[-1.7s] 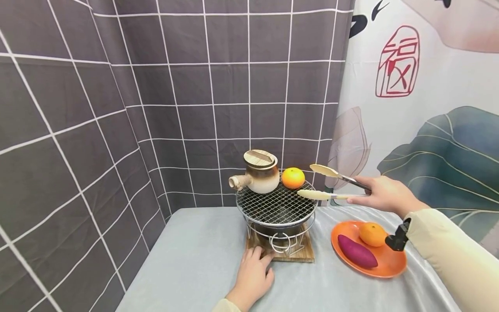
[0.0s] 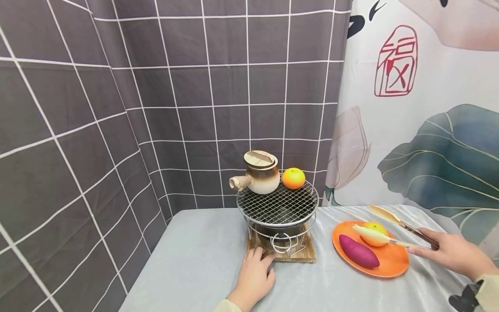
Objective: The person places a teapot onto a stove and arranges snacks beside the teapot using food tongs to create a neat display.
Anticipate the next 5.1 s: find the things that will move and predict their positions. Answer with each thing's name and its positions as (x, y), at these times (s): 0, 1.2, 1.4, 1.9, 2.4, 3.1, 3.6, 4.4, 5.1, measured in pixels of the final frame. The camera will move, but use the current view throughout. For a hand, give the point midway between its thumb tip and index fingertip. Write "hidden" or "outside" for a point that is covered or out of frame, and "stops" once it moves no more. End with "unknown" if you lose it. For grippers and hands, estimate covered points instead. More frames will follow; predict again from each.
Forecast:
food tongs with cream tips: (396, 231) (400, 244) (400, 244) (401, 236) (396, 222) (383, 210) (370, 202) (346, 191) (333, 194)
orange mandarin: (374, 235) (374, 233) (374, 233) (375, 226) (370, 212) (358, 202) (344, 194) (323, 184) (309, 189)
right hand: (422, 240) (424, 254) (425, 253) (425, 243) (421, 227) (406, 215) (391, 207) (368, 196) (352, 199)

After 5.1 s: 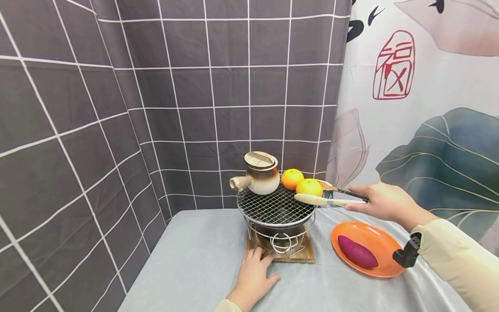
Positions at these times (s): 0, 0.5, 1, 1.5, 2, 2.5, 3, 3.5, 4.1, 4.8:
food tongs with cream tips: (332, 195) (328, 199) (325, 203) (326, 201) (328, 194) (326, 177) (317, 177) (314, 177) (321, 178) (329, 174)
orange mandarin: (309, 190) (305, 193) (301, 197) stops
right hand: (351, 200) (347, 204) (344, 207) (349, 206) (350, 199) (345, 182) (335, 181) (332, 180) (339, 180) (349, 178)

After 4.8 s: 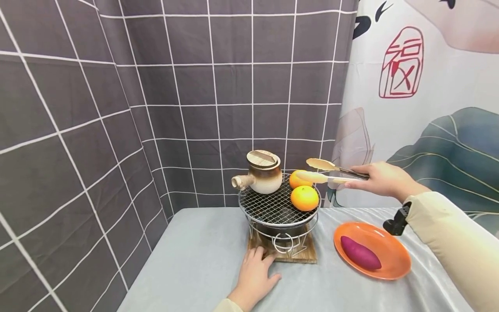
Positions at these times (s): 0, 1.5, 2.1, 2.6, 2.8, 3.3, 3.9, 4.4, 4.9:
food tongs with cream tips: (333, 174) (392, 237) (390, 250) (389, 250) (388, 251) (386, 249) (388, 231) (392, 213) (388, 195)
purple sweet potato: (360, 253) (360, 253) (360, 253) (360, 253) (360, 253) (358, 250) (357, 234) (359, 216) (353, 199)
right hand: (354, 178) (422, 241) (417, 253) (414, 255) (413, 255) (412, 253) (419, 236) (424, 217) (421, 197)

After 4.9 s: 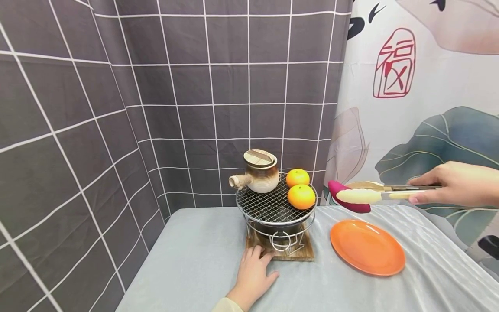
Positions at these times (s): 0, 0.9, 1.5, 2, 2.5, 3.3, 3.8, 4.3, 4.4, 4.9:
food tongs with cream tips: (383, 192) (351, 171) (327, 176) (308, 182) (296, 187) (293, 190) (293, 190) (296, 181) (301, 175) (333, 165)
purple sweet potato: (349, 197) (320, 180) (299, 186) (281, 194) (269, 200) (271, 204) stops
right hand: (414, 194) (377, 173) (352, 180) (331, 184) (316, 188) (313, 190) (314, 191) (318, 179) (324, 174) (357, 168)

